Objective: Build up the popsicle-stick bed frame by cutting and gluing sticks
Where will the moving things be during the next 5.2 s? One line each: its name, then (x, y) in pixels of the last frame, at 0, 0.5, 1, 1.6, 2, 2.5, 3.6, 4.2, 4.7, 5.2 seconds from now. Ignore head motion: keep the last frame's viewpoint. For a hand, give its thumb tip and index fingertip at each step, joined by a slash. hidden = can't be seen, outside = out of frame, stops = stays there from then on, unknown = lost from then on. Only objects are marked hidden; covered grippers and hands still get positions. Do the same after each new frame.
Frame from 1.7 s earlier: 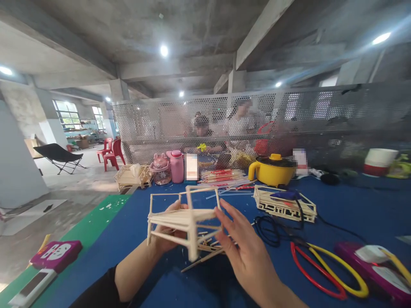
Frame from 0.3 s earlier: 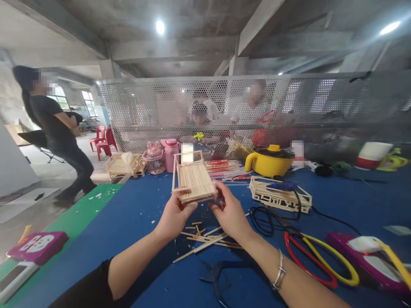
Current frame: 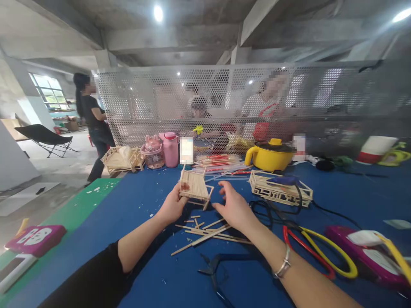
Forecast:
pale thin wooden stick: hidden hidden (222, 238) (195, 200) (196, 211) (211, 246) (211, 246) hidden hidden hidden
left hand: (193, 197)/(190, 189) (186, 205)/(183, 185) (182, 211)/(182, 189) (180, 207)/(183, 197) (178, 206)/(179, 192) (178, 203)/(182, 200) (178, 198)/(182, 198) stops
right hand: (216, 203)/(214, 187) (222, 234)/(226, 240) (234, 263)/(239, 272) (214, 203)/(209, 204) (214, 208)/(212, 211) (217, 220)/(212, 222) (218, 181)/(219, 177) (216, 164)/(215, 159) (217, 162)/(217, 159) (201, 164)/(201, 160)

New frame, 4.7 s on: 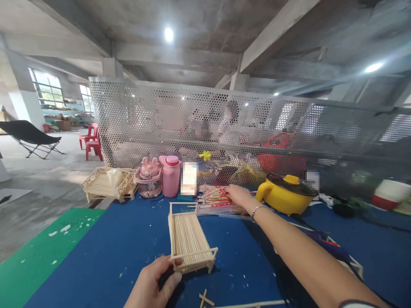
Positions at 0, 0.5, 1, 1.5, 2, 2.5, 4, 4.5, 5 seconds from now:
long thin wooden stick: hidden hidden hidden hidden hidden hidden hidden (193, 188) (254, 274)
right hand: (225, 198)/(224, 193) (205, 198)/(205, 192) (218, 208)/(219, 203) (217, 206)/(216, 201) (219, 202)/(219, 197) (212, 206)/(211, 199) (199, 206)/(198, 201) (197, 202)/(197, 194) (230, 239)/(230, 235)

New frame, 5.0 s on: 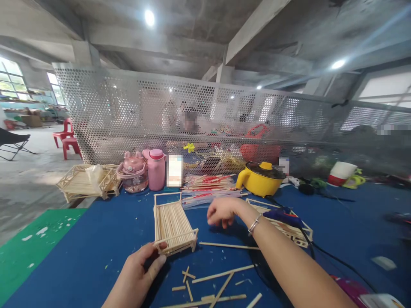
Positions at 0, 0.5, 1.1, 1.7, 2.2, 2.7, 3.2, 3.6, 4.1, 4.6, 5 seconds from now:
long thin wooden stick: (222, 290) (222, 290) (222, 290) outside (185, 307) (185, 307) (185, 307) outside (178, 303) (186, 293) (182, 303)
long thin wooden stick: (229, 246) (229, 246) (229, 246) (229, 246) (229, 246) (216, 251) (221, 263) (210, 299) stops
left hand: (165, 254)/(169, 248) (165, 254)/(169, 246) (166, 254)/(169, 246) (162, 255)/(165, 246) (171, 249)/(174, 243) (169, 252)/(172, 241) (166, 254)/(170, 234) (168, 260)/(172, 236) (173, 286)/(175, 285) (164, 277)/(168, 280) (170, 294)/(174, 302)
right hand: (211, 221)/(212, 218) (206, 186)/(206, 181) (210, 189)/(209, 185) outside outside (221, 242)/(220, 251) (208, 253)/(203, 258) (193, 281)/(193, 282) (193, 276)/(191, 277) (215, 274)/(215, 270) outside

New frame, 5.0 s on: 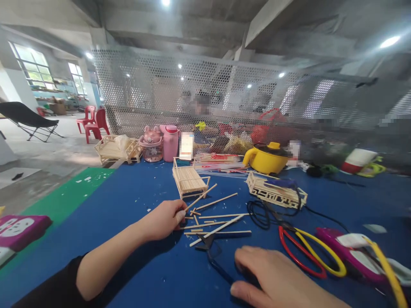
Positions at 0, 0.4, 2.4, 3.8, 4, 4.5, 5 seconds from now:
blue-handled cutting pliers: (216, 248) (217, 240) (223, 217) (239, 248) (233, 242) (236, 237) (235, 235)
long thin wooden stick: (196, 201) (196, 206) hidden (198, 226) (200, 234) (202, 232) (204, 235)
right hand: (237, 295)/(239, 276) (239, 275)/(235, 281) (231, 268)/(202, 219) (250, 264)/(235, 260) (235, 255)/(228, 261) (253, 268)/(222, 243) (246, 259)/(225, 247)

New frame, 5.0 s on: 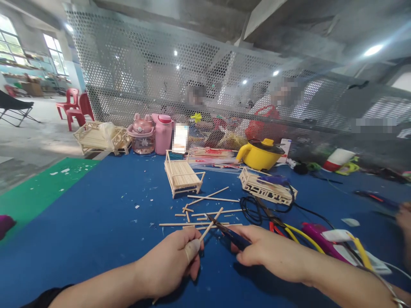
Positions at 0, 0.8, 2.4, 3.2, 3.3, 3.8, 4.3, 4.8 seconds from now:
blue-handled cutting pliers: (228, 233) (216, 214) (221, 227) (218, 223) (220, 224) (220, 208) (212, 242) (236, 195)
long thin wooden stick: (199, 240) (190, 217) (196, 224) (196, 227) (196, 225) (186, 213) (163, 201) (131, 205)
left hand: (202, 237)/(201, 251) (191, 217)/(185, 237) (197, 225)/(201, 236) (201, 228)/(203, 238) (199, 224)/(201, 235) (187, 216)/(181, 231) (158, 199)/(162, 191) (196, 239)/(199, 241)
right hand: (241, 261)/(219, 247) (229, 239)/(217, 231) (237, 254)/(219, 246) (234, 248)/(217, 237) (230, 238)/(217, 227) (231, 236)/(220, 227) (237, 263)/(217, 230) (239, 207)/(237, 195)

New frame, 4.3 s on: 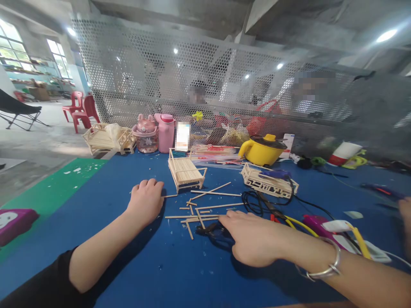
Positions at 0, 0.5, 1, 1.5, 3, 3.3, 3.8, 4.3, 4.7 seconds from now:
blue-handled cutting pliers: (215, 231) (237, 188) (209, 169) (214, 169) stops
blue hot glue gun: (276, 174) (276, 174) (276, 174) (279, 174) (228, 184) (217, 185) (214, 185) stops
long thin wooden stick: (168, 196) (139, 200) stops
left hand: (164, 194)/(167, 187) (199, 228)/(203, 230) (178, 192)/(175, 177) (180, 193)/(176, 178) (179, 196)/(178, 179) (180, 193)/(178, 178) (182, 193)/(180, 188) (181, 193)/(177, 190) (181, 194)/(176, 191)
right hand: (238, 249)/(220, 221) (240, 199)/(238, 189) (206, 178)/(212, 165) (268, 162)/(274, 166) (229, 188)/(221, 194) (220, 190)/(222, 204) (215, 190)/(211, 197) stops

